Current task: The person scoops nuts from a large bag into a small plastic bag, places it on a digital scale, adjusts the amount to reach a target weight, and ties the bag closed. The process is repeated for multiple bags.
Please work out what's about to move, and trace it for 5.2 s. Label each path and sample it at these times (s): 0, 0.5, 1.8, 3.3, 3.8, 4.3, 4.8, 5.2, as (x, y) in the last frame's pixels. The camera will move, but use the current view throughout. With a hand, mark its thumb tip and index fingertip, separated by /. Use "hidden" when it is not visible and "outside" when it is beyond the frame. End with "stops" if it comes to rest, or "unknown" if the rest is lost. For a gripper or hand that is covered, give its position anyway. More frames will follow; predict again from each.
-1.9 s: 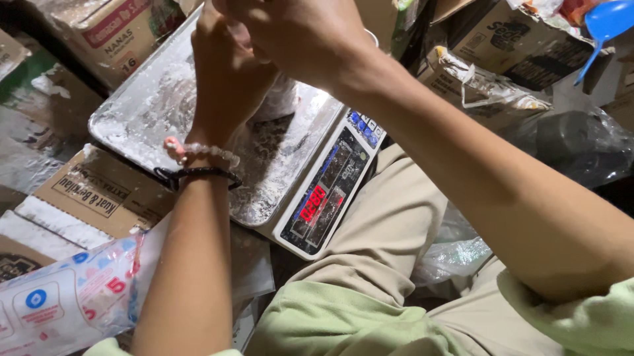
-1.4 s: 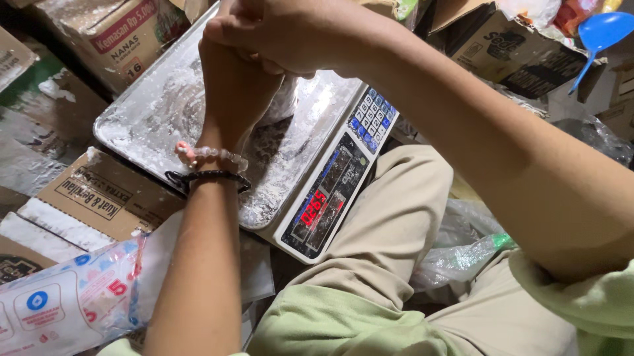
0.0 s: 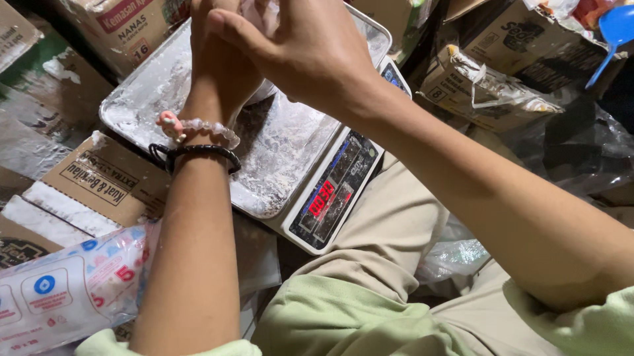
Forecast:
small clear plastic bag of nuts: (263, 87) (265, 88) (262, 98) (261, 74) (268, 77) (268, 78) (272, 77) (276, 77)
left hand: (278, 10)/(266, 30) (277, 17)/(265, 35) (291, 16)/(275, 27) outside/(285, 18) (294, 9)/outside outside/(273, 18) (268, 2)/(280, 6) (282, 7)/(283, 12)
right hand: (223, 18)/(257, 8) (231, 4)/(251, 34) (222, 54)/(276, 87) (256, 21)/outside (261, 8)/(256, 4) outside/(269, 23) (259, 18)/(278, 44) outside

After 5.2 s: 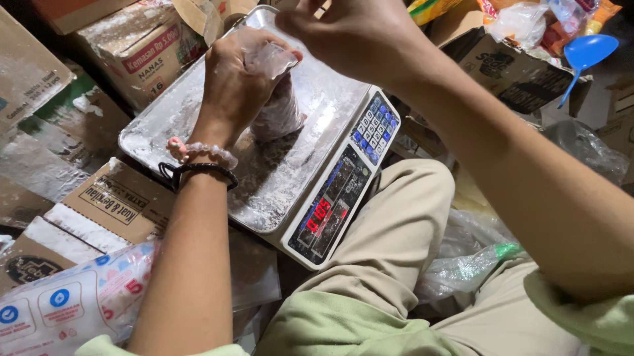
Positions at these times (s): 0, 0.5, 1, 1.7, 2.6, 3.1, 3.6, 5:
left hand: (283, 48)/(284, 52) (296, 54)/(294, 58) (266, 66)/(283, 49) (259, 69)/(275, 80) (290, 43)/(294, 62) (303, 58)/(295, 58) (292, 59)/(293, 56) (304, 56)/(278, 65)
right hand: (278, 21)/(292, 11) (280, 41)/(285, 36) (271, 46)/(272, 24) (256, 55)/(290, 78) (269, 54)/outside (281, 30)/(285, 26) (276, 45)/(307, 45) (281, 46)/(291, 40)

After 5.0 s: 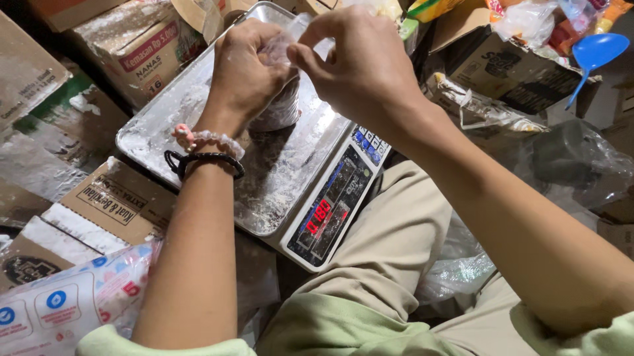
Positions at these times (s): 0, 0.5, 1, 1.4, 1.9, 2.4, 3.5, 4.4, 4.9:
small clear plastic bag of nuts: (278, 102) (280, 102) (279, 103) (277, 106) (276, 108) (278, 103) (283, 106) (265, 119) (264, 118)
left hand: (308, 52)/(282, 62) (313, 55)/(294, 48) (295, 45)/(277, 56) (294, 46)/(279, 57) (297, 49)/(279, 67) (284, 57)/(277, 64) (285, 50)/(293, 62) (298, 51)/(282, 80) (294, 67)/(282, 67)
right hand: (286, 42)/(296, 36) (278, 47)/(288, 42) (262, 61)/(276, 47) (260, 37)/(270, 56) (271, 48)/(276, 69) (284, 62)/(295, 65) (281, 56)/(276, 32) (267, 81)/(268, 90) (275, 95)/(266, 54)

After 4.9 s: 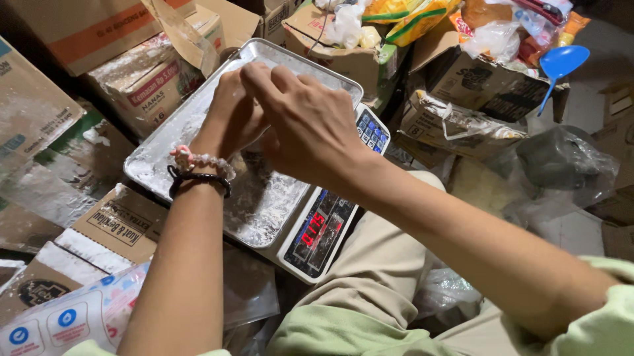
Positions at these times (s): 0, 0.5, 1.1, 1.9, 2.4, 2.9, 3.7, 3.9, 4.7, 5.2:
small clear plastic bag of nuts: (260, 139) (269, 133) (269, 136) (268, 133) (276, 124) (275, 129) (269, 140) (282, 126) (282, 136) (278, 133)
left hand: (287, 90)/(275, 91) (282, 86)/(277, 88) (281, 92)/(284, 87) (296, 77)/(286, 94) (288, 78)/(288, 83) (298, 100)/(296, 83) (296, 90)/(290, 101) (302, 92)/(289, 105) (283, 89)/(283, 97) (294, 108)/(289, 94)
right hand: (267, 118)/(257, 81) (289, 90)/(298, 92) (258, 95)/(272, 79) (254, 127)/(271, 144) (290, 122)/(305, 82) (277, 106)/(268, 91) (271, 137)/(285, 140) (288, 84)/(278, 103) (283, 80)/(266, 66) (277, 95)/(265, 110)

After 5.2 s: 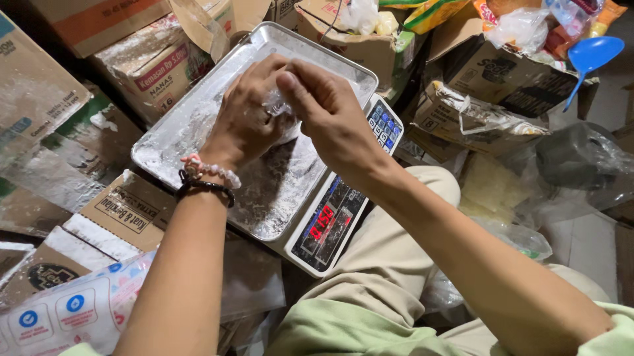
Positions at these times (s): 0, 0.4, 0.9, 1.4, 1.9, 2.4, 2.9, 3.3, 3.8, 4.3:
small clear plastic bag of nuts: (282, 123) (288, 119) (300, 111) (295, 126) (287, 144) (301, 135) (279, 123) (289, 121) (292, 121) (289, 108)
left hand: (299, 97)/(295, 82) (299, 101)/(297, 90) (290, 88)/(300, 87) (297, 102)/(287, 99) (299, 110)/(296, 100) (303, 126)/(305, 113) (289, 63)/(294, 97) (288, 66)/(281, 21) (282, 79)/(302, 69) (289, 63)/(295, 56)
right hand: (281, 82)/(269, 98) (295, 81)/(282, 99) (321, 34)/(323, 46) (300, 94)/(273, 48) (285, 112)/(289, 101) (310, 109)/(321, 95) (310, 66)/(319, 62) (297, 52)/(311, 63) (307, 44)/(306, 55) (301, 29)/(289, 51)

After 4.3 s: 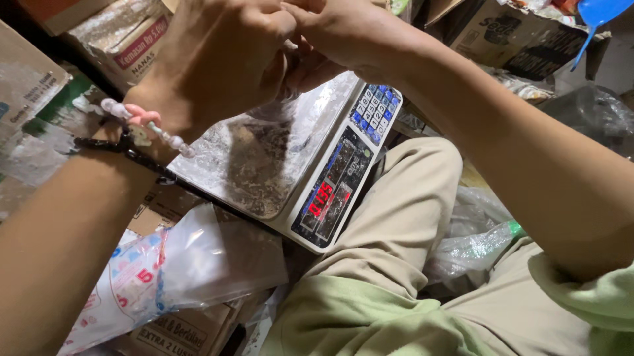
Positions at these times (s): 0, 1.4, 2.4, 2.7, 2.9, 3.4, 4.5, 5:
small clear plastic bag of nuts: (278, 94) (267, 105) (262, 108) (263, 110) (274, 117) (269, 122) (279, 122) (278, 125)
left hand: (273, 45)/(278, 37) (269, 151)/(269, 158) (251, 119)/(243, 127) (242, 103)/(237, 100) (244, 100)/(241, 90) (243, 78)/(240, 72) (264, 57)/(267, 60) (264, 57)/(266, 72)
right hand: (285, 8)/(276, 33) (287, 151)/(279, 147) (263, 109)/(259, 91) (254, 92)/(261, 25) (251, 90)/outside (252, 69)/outside (281, 65)/(273, 56) (268, 70)/(279, 69)

